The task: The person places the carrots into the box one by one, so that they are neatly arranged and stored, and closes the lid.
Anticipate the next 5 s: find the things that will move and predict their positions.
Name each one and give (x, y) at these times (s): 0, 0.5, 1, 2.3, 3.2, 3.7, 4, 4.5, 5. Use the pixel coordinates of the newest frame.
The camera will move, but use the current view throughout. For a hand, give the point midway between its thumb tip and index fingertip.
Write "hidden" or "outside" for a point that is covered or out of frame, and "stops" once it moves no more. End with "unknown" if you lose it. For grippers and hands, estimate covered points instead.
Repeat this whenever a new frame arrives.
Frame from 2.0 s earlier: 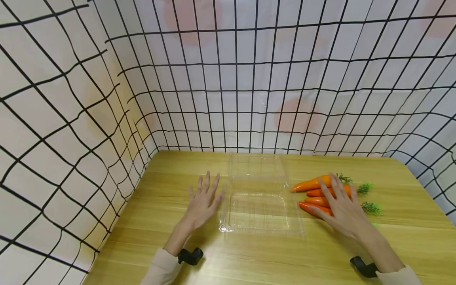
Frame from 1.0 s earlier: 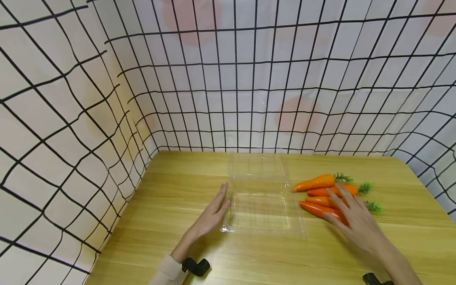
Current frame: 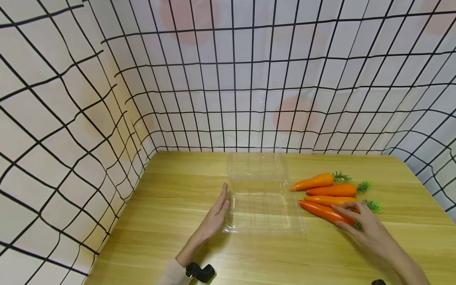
dark orange carrot: (328, 213) (327, 213) (327, 206) (290, 187) (266, 192) (257, 195) (252, 195) (252, 196) (255, 200)
right hand: (332, 211) (335, 215) (338, 210) (301, 190) (276, 190) (266, 194) (262, 194) (262, 195) (271, 189)

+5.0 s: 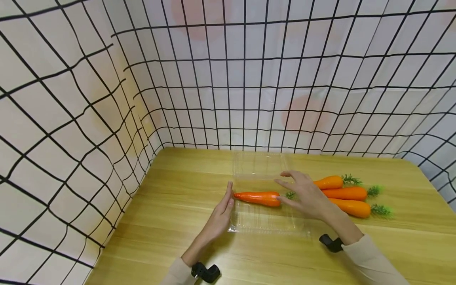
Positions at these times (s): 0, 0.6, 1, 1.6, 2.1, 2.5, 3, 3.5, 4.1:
light orange carrot: (347, 207) (347, 207) (347, 207) (347, 207) (348, 210) (348, 210) (344, 209) (339, 201) (324, 197)
right hand: (279, 190) (310, 189) (327, 194) (343, 198) (352, 206) (351, 207) (349, 208) (344, 202) (331, 198)

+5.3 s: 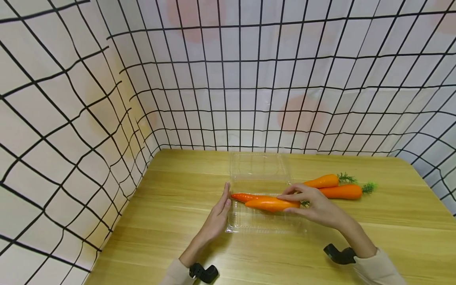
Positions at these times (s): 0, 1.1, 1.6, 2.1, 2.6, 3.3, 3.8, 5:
light orange carrot: (274, 204) (266, 208) (262, 203) (257, 206) stops
right hand: (285, 204) (273, 207) (270, 202) (265, 206) (264, 205) (290, 192) (316, 188) (346, 189)

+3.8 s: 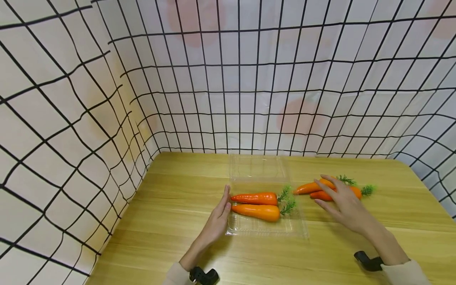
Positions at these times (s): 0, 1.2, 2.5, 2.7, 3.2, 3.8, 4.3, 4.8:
dark orange carrot: (336, 194) (336, 194) (337, 197) (337, 199) (331, 191) (305, 195) (284, 206) (269, 213)
right hand: (315, 190) (345, 191) (341, 195) (343, 198) (341, 195) (316, 199) (295, 206) (278, 213)

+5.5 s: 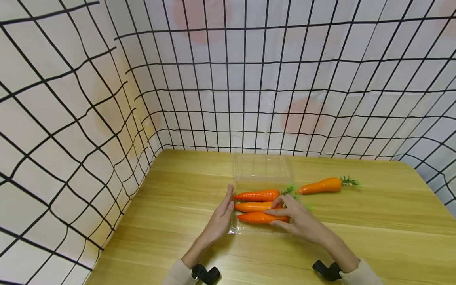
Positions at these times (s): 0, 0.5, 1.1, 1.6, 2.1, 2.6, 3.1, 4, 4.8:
right hand: (271, 217) (266, 219) (265, 220) (265, 221) (283, 205) (308, 191) (322, 186) (327, 184) (327, 186)

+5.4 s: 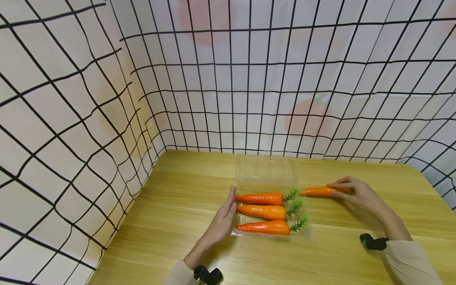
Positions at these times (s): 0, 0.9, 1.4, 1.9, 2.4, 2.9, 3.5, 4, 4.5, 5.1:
light orange carrot: (325, 192) (326, 189) (330, 185) (326, 183) (308, 187) (289, 196) (274, 208) (268, 215) (264, 217) (263, 216)
right hand: (332, 189) (335, 188) (341, 187) (337, 185) (320, 189) (302, 196) (285, 206) (277, 213) (268, 214) (267, 211)

